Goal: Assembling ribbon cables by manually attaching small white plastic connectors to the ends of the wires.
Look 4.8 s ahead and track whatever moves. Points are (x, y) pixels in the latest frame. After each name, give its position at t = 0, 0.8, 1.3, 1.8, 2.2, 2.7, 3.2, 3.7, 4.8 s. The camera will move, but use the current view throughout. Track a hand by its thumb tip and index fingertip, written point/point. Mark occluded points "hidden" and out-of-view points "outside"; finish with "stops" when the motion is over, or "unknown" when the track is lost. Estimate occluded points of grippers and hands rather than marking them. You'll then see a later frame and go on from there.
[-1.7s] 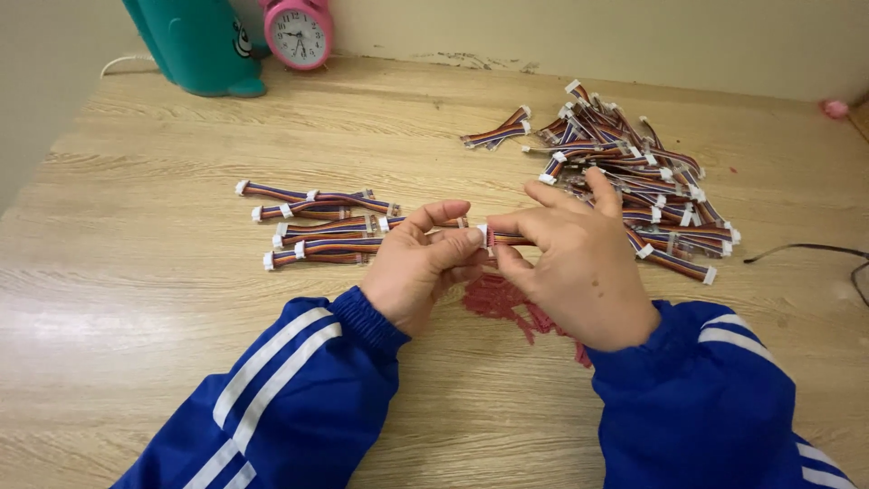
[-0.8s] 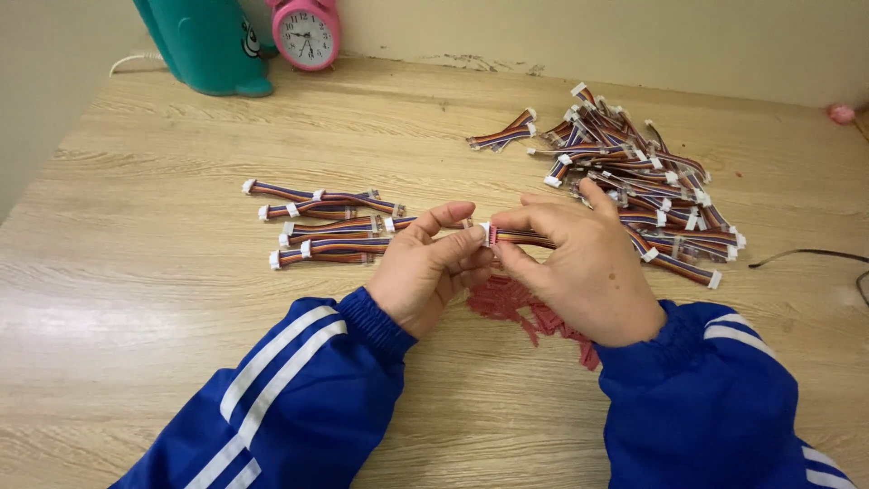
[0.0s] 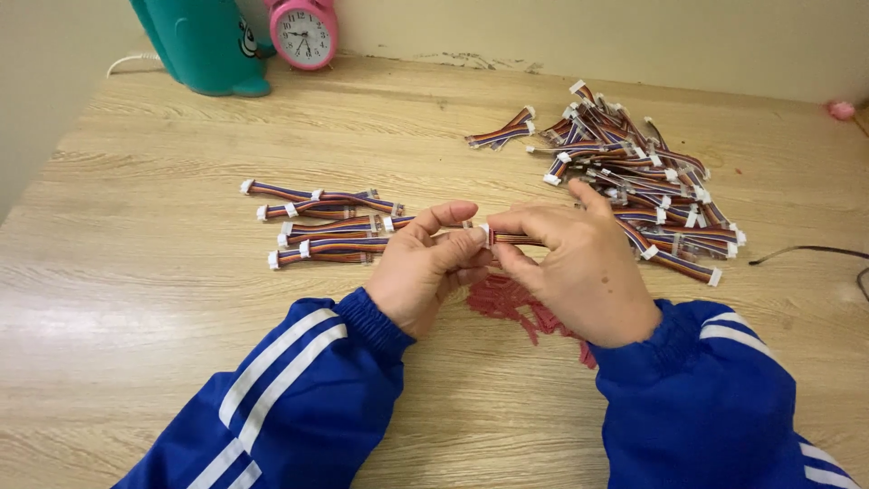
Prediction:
left hand: (478, 235)/(467, 210) (473, 244)/(459, 218) (482, 235)/(472, 211) (477, 240)/(467, 212) (477, 238)/(467, 212) (482, 242)/(471, 209) (492, 246)/(476, 220) (491, 242)/(471, 217) (502, 245)/(494, 229)

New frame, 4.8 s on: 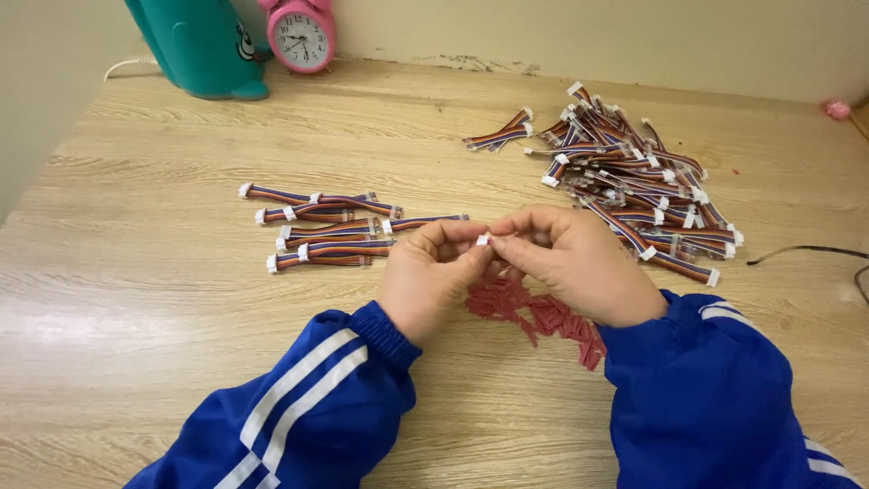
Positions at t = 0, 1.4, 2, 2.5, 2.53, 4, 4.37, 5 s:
multicolored ribbon cable with white connector: (523, 242) (528, 248) (527, 252) (524, 247) (524, 247) (524, 257) stops
left hand: (501, 247)/(493, 231) (485, 242)/(474, 224) (481, 245)/(470, 229) (478, 243)/(468, 227) (477, 243)/(468, 227) (492, 260)/(486, 235) (488, 254)/(478, 222) (496, 260)/(488, 228)
right hand: (499, 251)/(489, 238) (499, 254)/(494, 234) (501, 255)/(494, 244) (491, 251)/(480, 241) (490, 250)/(480, 239) (502, 257)/(504, 256) (506, 256)/(497, 253) (508, 274)/(503, 263)

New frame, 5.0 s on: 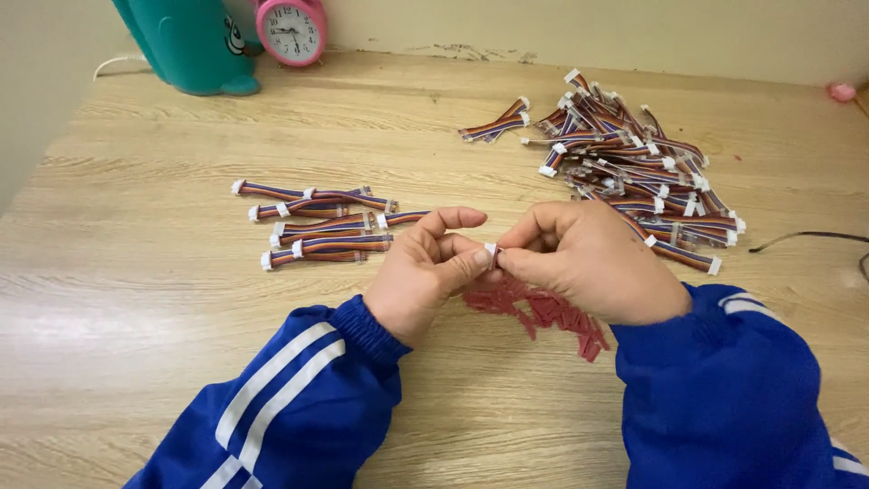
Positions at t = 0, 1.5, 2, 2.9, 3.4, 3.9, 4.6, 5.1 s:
left hand: (491, 253)/(482, 221) (490, 255)/(492, 246) (492, 253)/(494, 247) (488, 247)/(489, 242) (483, 249)/(488, 241) (483, 249)/(487, 241) (488, 251)/(491, 237) (492, 258)/(494, 248)
right hand: (504, 268)/(498, 256) (503, 283)/(510, 298) (498, 267)/(506, 276) (500, 254)/(511, 276) (499, 250)/(507, 276) (503, 257)/(502, 279) (503, 249)/(508, 272) (496, 256)/(510, 269)

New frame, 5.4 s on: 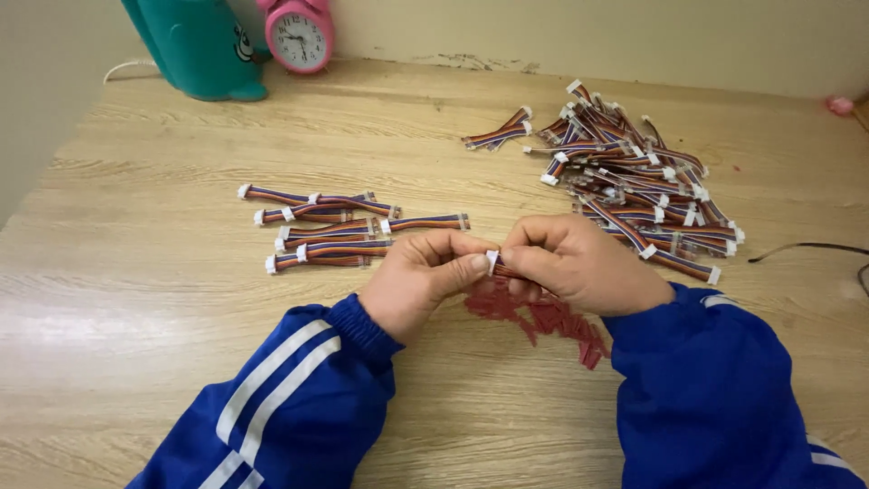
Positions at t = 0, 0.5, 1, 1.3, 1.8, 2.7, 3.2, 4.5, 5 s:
multicolored ribbon cable with white connector: (513, 272) (506, 268) (507, 262) (515, 264) (508, 241) (406, 189) (356, 198) stops
multicolored ribbon cable with white connector: (618, 223) (618, 223) (618, 223) (618, 223) (618, 217) (619, 210) (585, 186) (535, 199) (526, 217)
left hand: (490, 262)/(492, 251) (487, 262)/(489, 251) (487, 258)/(490, 247) (485, 255)/(489, 244) (455, 232)/(459, 225) (365, 180)/(361, 175) (342, 192)/(327, 171) (457, 205)/(488, 234) (469, 227)/(470, 203)
right hand: (504, 260)/(507, 277) (502, 252)/(509, 268) (503, 264)/(504, 269) (491, 268)/(499, 263) (573, 211)/(551, 197) (603, 214)/(602, 213) (587, 186)/(585, 176) (547, 202)/(545, 188) (556, 250)/(535, 197)

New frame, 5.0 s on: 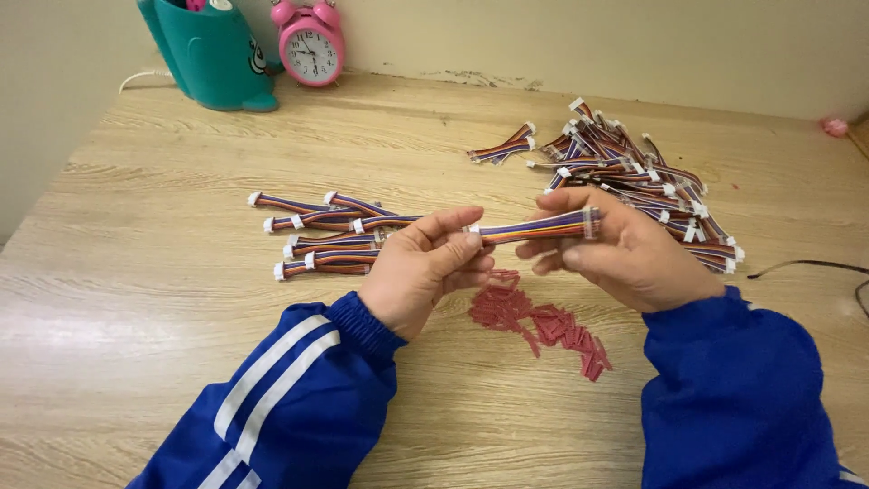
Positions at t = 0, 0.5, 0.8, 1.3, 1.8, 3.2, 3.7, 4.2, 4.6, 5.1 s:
multicolored ribbon cable with white connector: (534, 230) (521, 236) (520, 240) (505, 235) (492, 232) (449, 267) (480, 262) (507, 269) stops
small red plastic clip: (569, 241) (569, 241) (569, 241) (569, 241) (562, 241) hidden hidden (479, 273) stops
left hand: (476, 238)/(478, 215) (486, 238)/(483, 224) (491, 253)/(488, 239) (458, 229)/(462, 220) (438, 223)/(451, 213) (424, 249)/(435, 240) (462, 253)/(472, 244) (480, 264)/(471, 244) (477, 276)/(465, 251) (477, 267)/(474, 252)
right hand: (562, 262)/(541, 210) (542, 227)/(543, 211) (544, 223)/(545, 212) (574, 232)/(571, 224) (566, 239)/(566, 239) (457, 275)/(446, 258) (483, 271)/(479, 267) (484, 277)/(483, 222) (484, 283)/(480, 238) (486, 278)/(484, 258)

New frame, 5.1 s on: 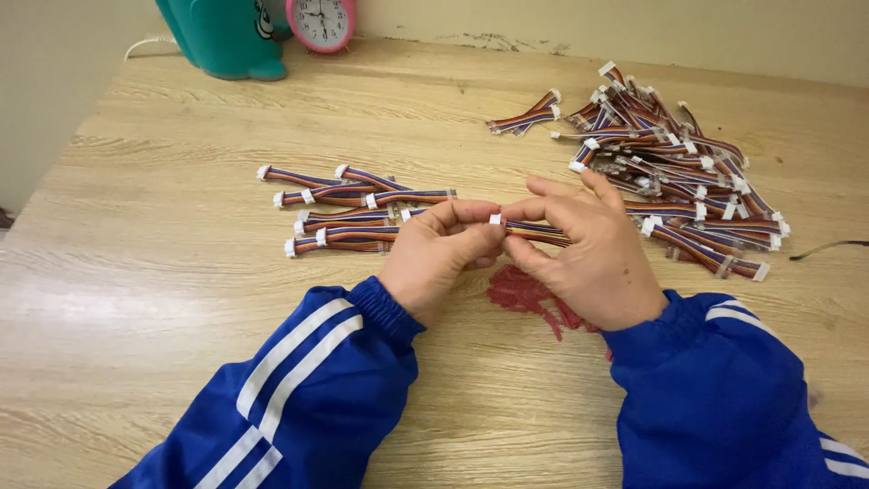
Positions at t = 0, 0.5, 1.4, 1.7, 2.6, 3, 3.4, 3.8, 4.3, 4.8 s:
multicolored ribbon cable with white connector: (536, 232) (544, 234) (535, 232) (513, 225) (545, 230) (532, 233) stops
small red plastic clip: (504, 225) (509, 223) (530, 211) (525, 214) (509, 223) (505, 229) stops
left hand: (499, 230)/(496, 215) (497, 227)/(494, 210) (501, 228)/(493, 212) (497, 221)/(497, 206) (503, 223)/(497, 210) (511, 234)/(492, 217) (504, 234)/(486, 208) (501, 224)/(502, 215) (492, 229)/(483, 218) (492, 231)/(478, 214)
right hand: (510, 240)/(508, 219) (509, 236)/(510, 222) (538, 204)/(535, 200) (502, 228)/(509, 221) (513, 235)/(513, 209) (511, 242)/(507, 198) (506, 240)/(506, 212) (511, 238)/(511, 216) (513, 234)/(513, 231) (512, 239)/(507, 233)

